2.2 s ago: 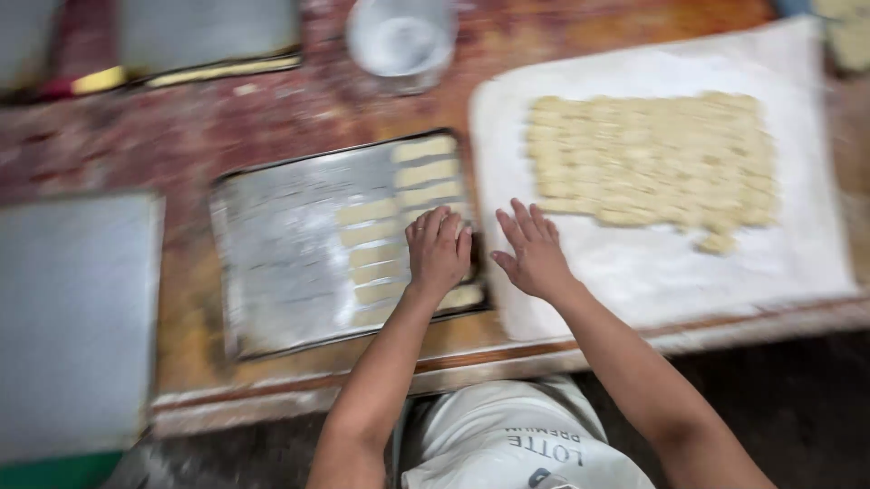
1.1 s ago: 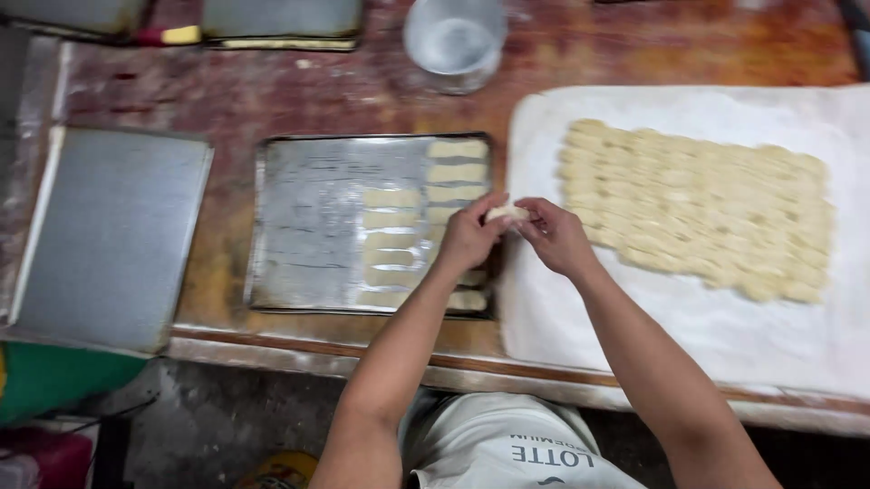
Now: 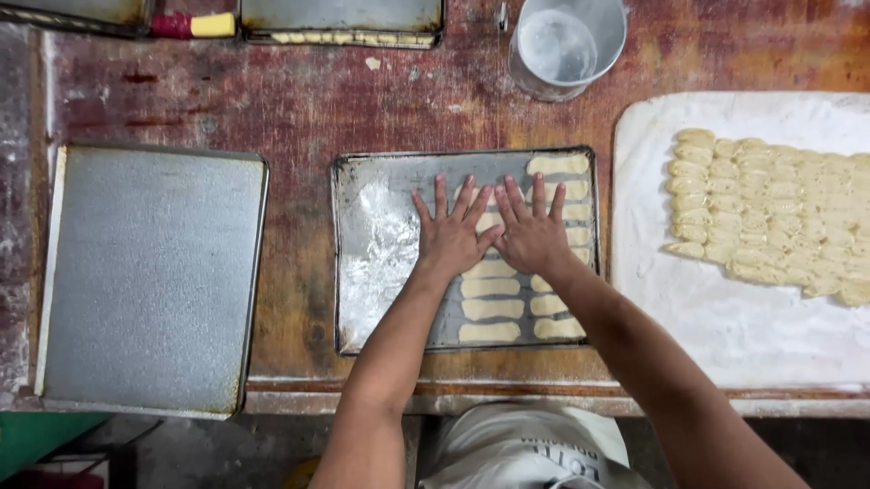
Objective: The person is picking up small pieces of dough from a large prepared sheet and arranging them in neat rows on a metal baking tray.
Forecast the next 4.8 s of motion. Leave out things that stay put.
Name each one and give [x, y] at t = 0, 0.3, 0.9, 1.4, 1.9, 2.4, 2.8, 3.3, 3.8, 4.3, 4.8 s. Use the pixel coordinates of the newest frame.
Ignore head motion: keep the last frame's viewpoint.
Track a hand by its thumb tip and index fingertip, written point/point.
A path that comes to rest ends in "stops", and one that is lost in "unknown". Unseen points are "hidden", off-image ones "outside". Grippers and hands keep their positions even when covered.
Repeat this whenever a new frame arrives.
small oblong dough piece: hidden hidden [729, 266] [696, 270] [494, 167] stops
small oblong dough piece: hidden hidden hidden hidden hidden hidden hidden hidden [747, 261] [718, 310] [545, 286]
left hand: [503, 228]/[486, 188] [525, 228]/[509, 190] [730, 278]/[729, 269] [696, 275]/[688, 268] [486, 172]/[488, 159] [484, 173]/[484, 156] [504, 195]/[485, 161] [603, 251]/[597, 233] [757, 280]/[762, 267] [722, 323]/[717, 321] [552, 297]/[548, 283]
right hand: [496, 230]/[498, 190] [530, 266]/[538, 221] [740, 281]/[738, 275] [709, 276]/[702, 271] [502, 165]/[498, 158] [500, 182]/[498, 166] [494, 207]/[497, 165] [604, 261]/[610, 233] [758, 283]/[758, 272] [738, 325]/[735, 320] [558, 302]/[554, 285]

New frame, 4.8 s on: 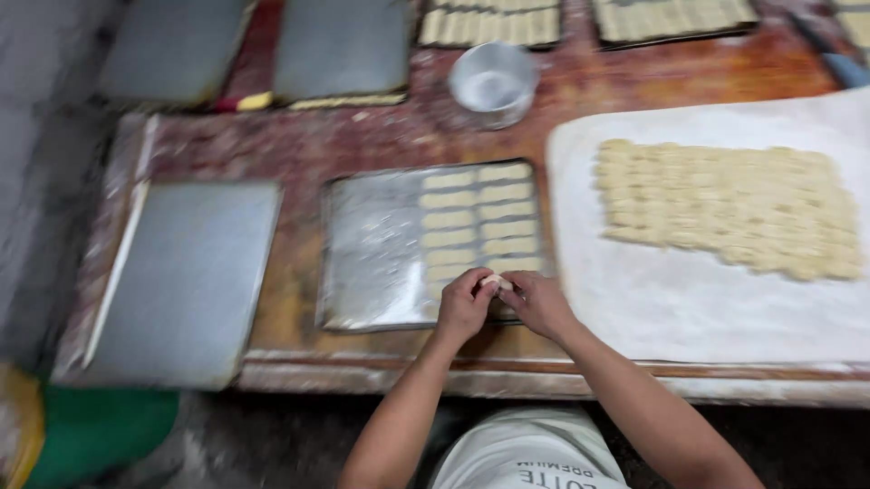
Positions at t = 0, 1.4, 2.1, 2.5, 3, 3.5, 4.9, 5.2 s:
small oblong dough piece: [496, 281] [395, 321] stops
small oblong dough piece: hidden hidden hidden hidden [748, 266] [725, 299] [393, 305] [398, 304]
left hand: [496, 284]/[493, 273] [388, 348]/[385, 313] [392, 349]/[388, 314] [559, 322]/[551, 286] [756, 289]/[756, 269] [739, 302]/[733, 296] [389, 326]/[386, 297] [389, 327]/[384, 295]
right hand: [502, 289]/[501, 277] [394, 355]/[399, 317] [397, 351]/[411, 309] [560, 331]/[559, 290] [769, 286]/[765, 277] [749, 301]/[743, 295] [385, 332]/[397, 299] [389, 333]/[406, 295]

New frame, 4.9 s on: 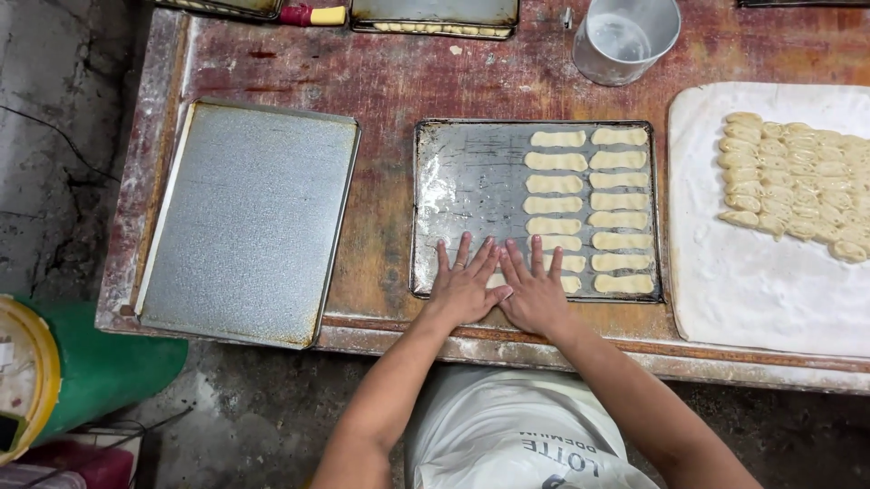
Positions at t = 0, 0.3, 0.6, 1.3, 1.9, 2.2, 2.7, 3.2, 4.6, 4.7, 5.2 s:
small oblong dough piece: hidden hidden hidden [800, 249] [604, 208] [493, 236] stops
small oblong dough piece: hidden hidden hidden hidden hidden hidden hidden hidden [786, 235] [725, 221] [495, 217]
left hand: [516, 286]/[497, 253] [512, 287]/[493, 251] [639, 279]/[624, 236] [820, 260]/[816, 251] [610, 214]/[609, 198] [490, 238]/[493, 229] [510, 267]/[492, 236] [607, 251]/[586, 218] [800, 238]/[802, 219] [742, 225]/[747, 207] [491, 218]/[492, 208]
right hand: [494, 291]/[502, 256] [498, 291]/[510, 252] [621, 285]/[627, 239] [827, 260]/[825, 255] [622, 219]/[622, 199] [502, 237]/[499, 231] [498, 273]/[500, 237] [589, 266]/[595, 224] [822, 245]/[817, 226] [752, 232]/[752, 211] [506, 217]/[504, 207]

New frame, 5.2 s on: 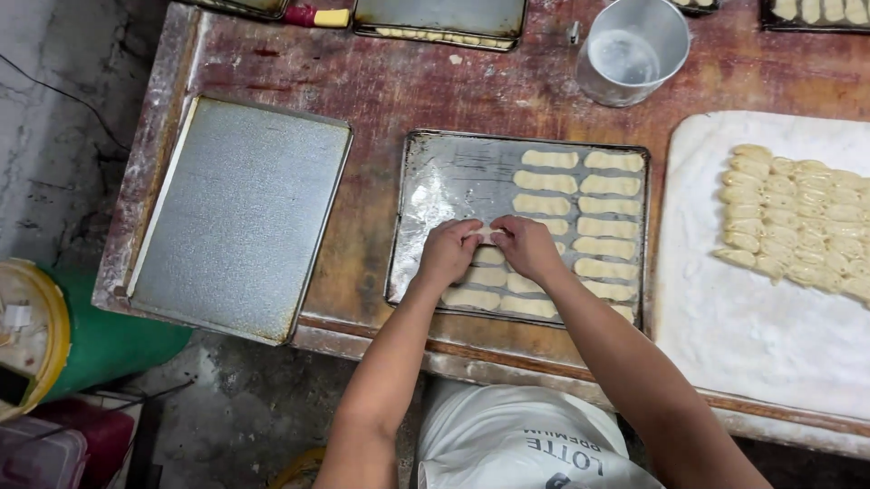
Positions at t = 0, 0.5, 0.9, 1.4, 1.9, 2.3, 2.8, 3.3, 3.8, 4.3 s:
small oblong dough piece: hidden hidden hidden hidden outside outside [766, 258] [481, 213] stops
left hand: [479, 236]/[481, 225] [489, 260]/[479, 225] [482, 261]/[473, 230] [650, 280]/[651, 239] outside outside [756, 265]/[764, 244] [475, 216]/[479, 208] [491, 240]/[480, 209] [494, 235]/[483, 202]
right hand: [494, 235]/[493, 225] [479, 271]/[483, 231] [469, 264]/[490, 232] [640, 298]/[653, 247] outside outside [788, 273]/[787, 250] [486, 215]/[486, 208] [481, 251]/[486, 211] [495, 252]/[510, 207]

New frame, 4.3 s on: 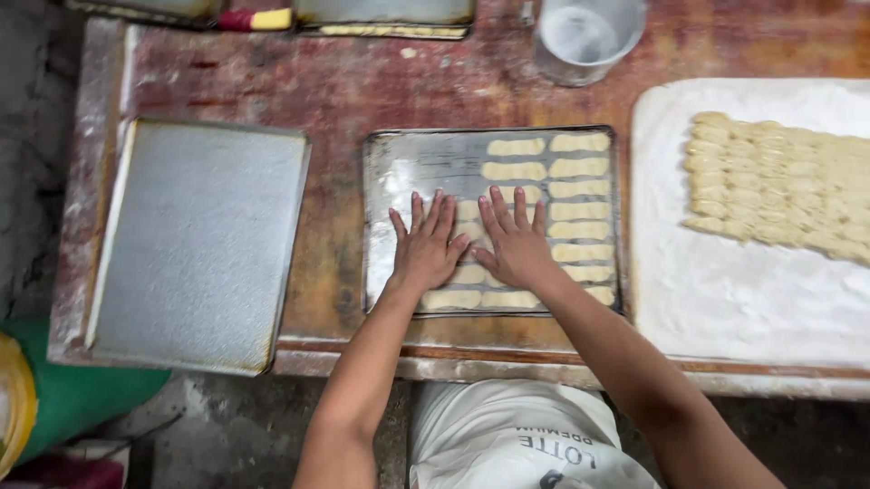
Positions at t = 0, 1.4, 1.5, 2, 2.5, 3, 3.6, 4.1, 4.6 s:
small oblong dough piece: hidden hidden hidden [691, 222] [627, 205] [465, 180] [451, 185] stops
left hand: [469, 233]/[453, 200] [560, 217]/[559, 211] [598, 226]/[599, 219] [688, 233]/[691, 227] [624, 205]/[624, 201] [455, 179]/[453, 171] [463, 213]/[448, 181] [455, 200]/[438, 165] [709, 237]/[715, 226]
right hand: [472, 250]/[482, 202] [672, 191]/[673, 176] [689, 212]/[692, 197] [699, 234]/[696, 230] [640, 206]/[635, 202] [479, 181]/[479, 166] [451, 220]/[452, 182] [480, 219]/[495, 179] [726, 243]/[728, 233]

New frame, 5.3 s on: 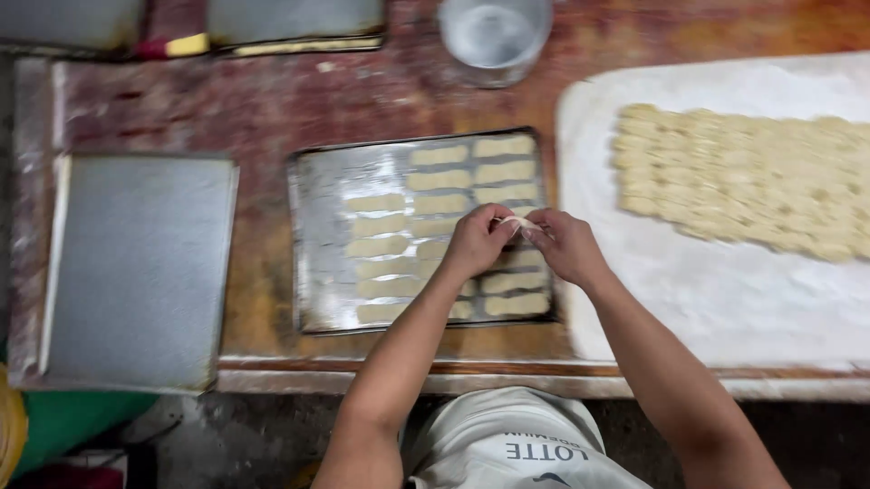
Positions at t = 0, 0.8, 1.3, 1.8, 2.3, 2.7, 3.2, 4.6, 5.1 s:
small oblong dough piece: [518, 221] [376, 186] stops
small oblong dough piece: hidden hidden hidden [686, 225] [682, 253] [468, 203] [379, 164] [371, 159] [371, 159]
left hand: [514, 227]/[512, 219] [379, 216]/[371, 182] [370, 214]/[357, 183] [659, 248]/[666, 238] [673, 261]/[664, 257] [466, 209]/[464, 188] [370, 165]/[372, 160] [293, 301]/[284, 287] [568, 243]/[566, 232]
right hand: [525, 235]/[528, 218] [379, 221]/[373, 183] [385, 229]/[395, 186] [691, 254]/[695, 244] [685, 269]/[682, 265] [483, 216]/[483, 195] [390, 163]/[392, 159] [410, 256]/[422, 256] [605, 251]/[607, 235]

